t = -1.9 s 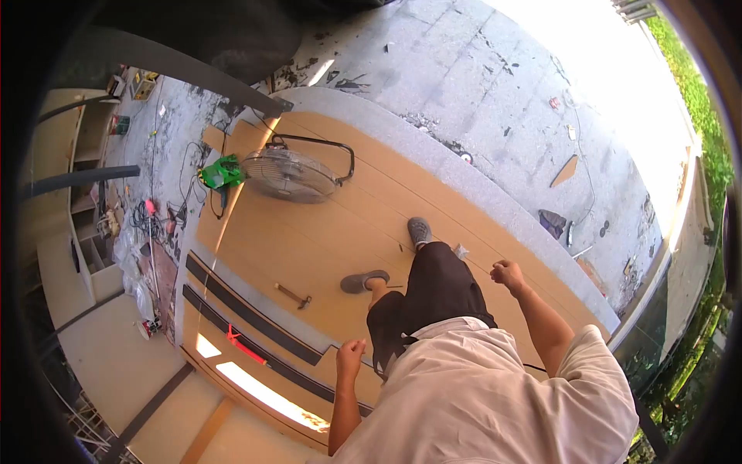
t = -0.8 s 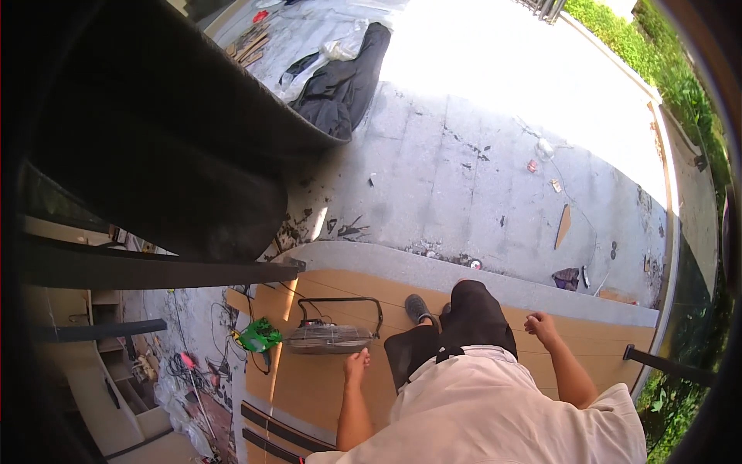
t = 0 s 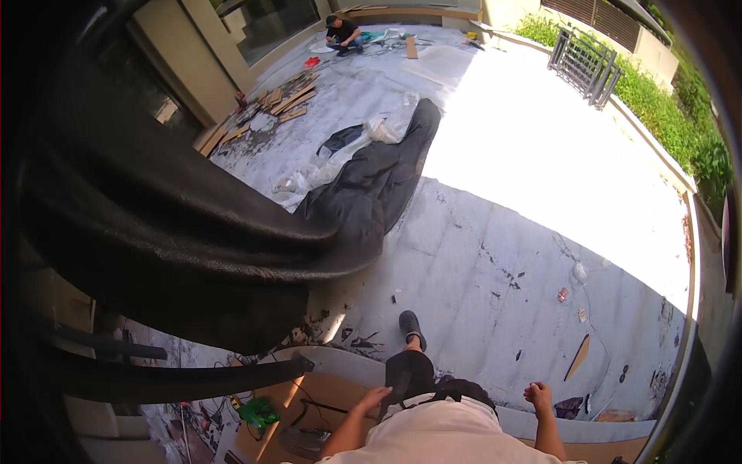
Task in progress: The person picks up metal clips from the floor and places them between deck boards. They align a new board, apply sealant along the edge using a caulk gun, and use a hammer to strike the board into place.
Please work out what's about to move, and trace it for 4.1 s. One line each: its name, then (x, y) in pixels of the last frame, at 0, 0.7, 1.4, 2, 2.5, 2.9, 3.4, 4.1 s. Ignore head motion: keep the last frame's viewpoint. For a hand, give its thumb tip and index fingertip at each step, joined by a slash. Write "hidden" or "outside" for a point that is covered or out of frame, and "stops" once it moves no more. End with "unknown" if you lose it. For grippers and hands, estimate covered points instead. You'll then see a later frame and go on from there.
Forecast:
left hand: (392, 388)/(393, 391) (365, 217)/(367, 224) (404, 184)/(404, 192) (407, 92)/(406, 98) (397, 104)/(394, 107) (385, 79)/(390, 85) (354, 76)/(356, 81) (332, 62)/(334, 65)
right hand: (533, 384)/(529, 386) (491, 294)/(496, 296) (495, 125)/(495, 128) (506, 124)/(505, 123) (457, 65)/(458, 68) (423, 46)/(424, 48) (393, 47)/(394, 49) (358, 41)/(360, 43)

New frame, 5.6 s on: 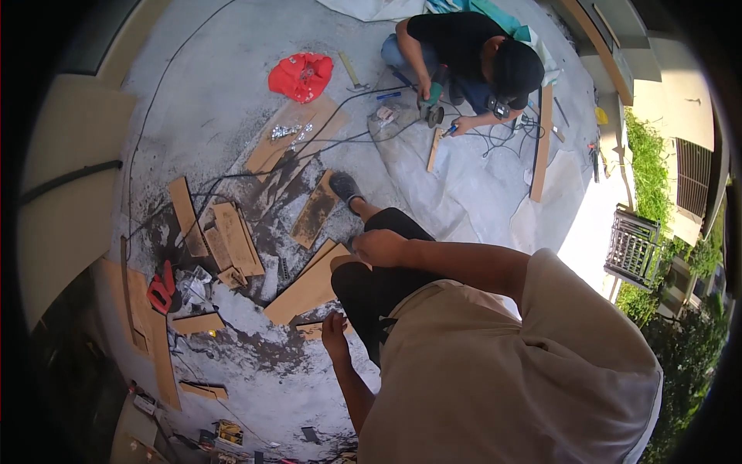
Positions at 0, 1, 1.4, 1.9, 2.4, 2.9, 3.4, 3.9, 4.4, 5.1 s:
clear plastic bag: hidden (286, 115) (286, 115) (284, 118) (292, 107) (269, 110) stops
left hand: (336, 316)/(336, 311) (289, 262)/(292, 263) (322, 230)/(321, 228) (353, 206)/(350, 201) (349, 204)/(346, 202) (352, 201)/(348, 200) (343, 195)/(339, 195) (343, 197)/(338, 192) stops
right hand: (363, 256)/(363, 255) (315, 251)/(319, 251) (317, 198)/(322, 199) (289, 130)/(303, 120) (294, 118)/(299, 112) (303, 124)/(305, 118) (288, 138)/(287, 120) (282, 139)/(277, 127) (282, 139)/(277, 128) (288, 123)/(291, 117)

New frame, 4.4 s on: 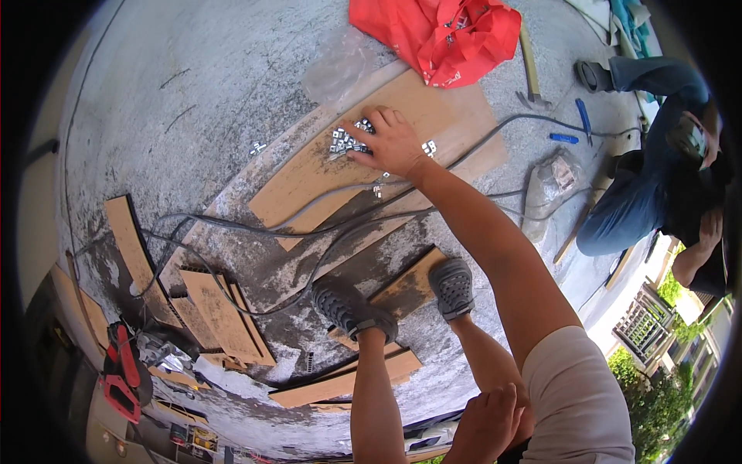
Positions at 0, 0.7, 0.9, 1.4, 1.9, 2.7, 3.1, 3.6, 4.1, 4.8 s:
handful of metal clips: (350, 139) (373, 122) (363, 118) (360, 116) (436, 115) (405, 134) (387, 140) (382, 147) (474, 288) hidden
left hand: (522, 410)/(508, 388) (515, 406)/(503, 386) (518, 411)/(507, 389) (517, 410)/(502, 389) (523, 401)/(513, 383) (519, 395)/(510, 375) (497, 388)/(489, 371) (464, 326)/(453, 308) (441, 374)/(435, 364) outside
right hand: (353, 153)/(346, 124) (380, 117)/(389, 106) (361, 124)/(369, 98) (356, 121)/(354, 105) (444, 95)/(429, 94) (404, 137)/(409, 118) (375, 153)/(383, 135) (372, 157)/(384, 147) (416, 289)/(422, 255) unknown

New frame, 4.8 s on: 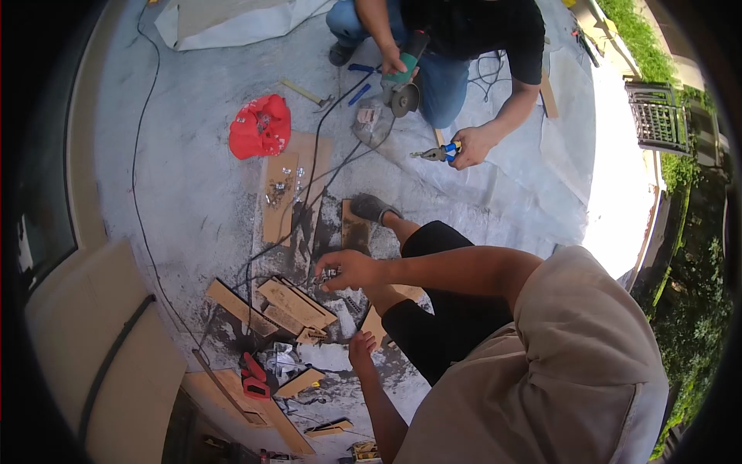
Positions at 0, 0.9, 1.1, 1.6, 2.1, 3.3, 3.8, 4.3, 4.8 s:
handful of metal clips: (328, 274) (488, 341) (521, 356) (563, 344) (599, 295) (599, 344) (593, 352) (581, 356) (554, 355)
left hand: (360, 336)/(360, 331) (468, 361)/(468, 339) (506, 375)/(502, 358) (551, 357)/(544, 342) (609, 307)/(601, 296) (601, 358)/(594, 357) (594, 367)/(584, 369) (582, 341)/(574, 333) (583, 317)/(579, 311)
right hand: (325, 288)/(318, 274) (491, 353)/(479, 347) (521, 368)/(510, 365) (562, 350)/(549, 353) (598, 291)/(590, 300) (594, 349)/(594, 351) (586, 361)/(588, 361) (577, 361)/(576, 364) (553, 362)/(549, 368)

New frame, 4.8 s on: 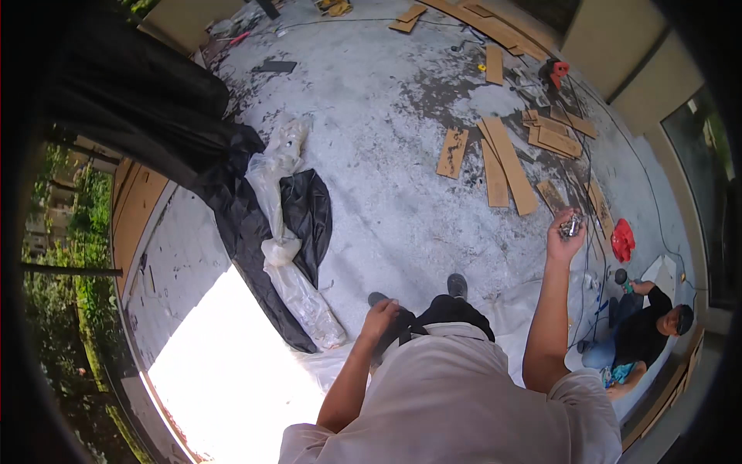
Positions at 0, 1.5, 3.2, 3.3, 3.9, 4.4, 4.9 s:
handful of metal clips: (569, 226) (238, 140) (126, 202) (126, 201) (123, 189) (116, 195) (111, 197)
left hand: (397, 303)/(397, 303) (249, 312)/(257, 314) (144, 266)/(148, 266) (144, 263)/(147, 262) (113, 232)/(115, 235) (136, 259)/(136, 262) (129, 243)/(130, 243)
right hand: (583, 219)/(578, 210) (237, 131)/(230, 137) (126, 197)/(124, 202) (126, 197)/(124, 202) (123, 185)/(122, 189) (117, 191)/(115, 194) (111, 193)/(109, 196)

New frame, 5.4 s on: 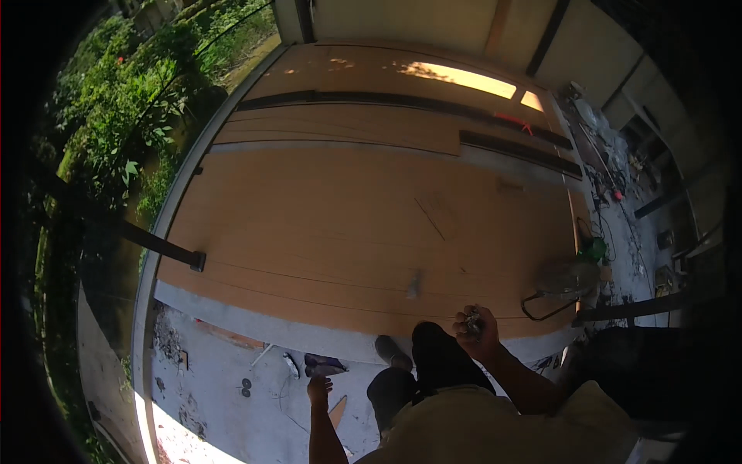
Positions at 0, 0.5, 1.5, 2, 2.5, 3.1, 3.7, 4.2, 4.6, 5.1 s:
handful of metal clips: (472, 324) (405, 230) (299, 218) (296, 174) (276, 141) (230, 113) (244, 98) (296, 133) (316, 178) (312, 175)
small cluster of metal clips: hidden hidden hidden hidden hidden hidden (229, 98) (241, 146) (259, 169) (261, 169)
left hand: (320, 374)/(325, 377) (312, 323)/(312, 320) (308, 192)/(319, 197) (301, 180)/(305, 176) (274, 147)/(277, 148) (229, 118)/(231, 119) (230, 108)/(231, 111) (240, 152)/(240, 154) (261, 173)/(261, 175) (274, 153)/(273, 151)
right hand: (481, 304)/(474, 308) (407, 224)/(398, 226) (322, 221)/(313, 215) (316, 179)/(304, 179) (291, 147)/(286, 155) (243, 120)/(239, 126) (251, 102)/(247, 106) (300, 135)/(298, 138) (317, 179)/(318, 183) (316, 171)/(317, 168)

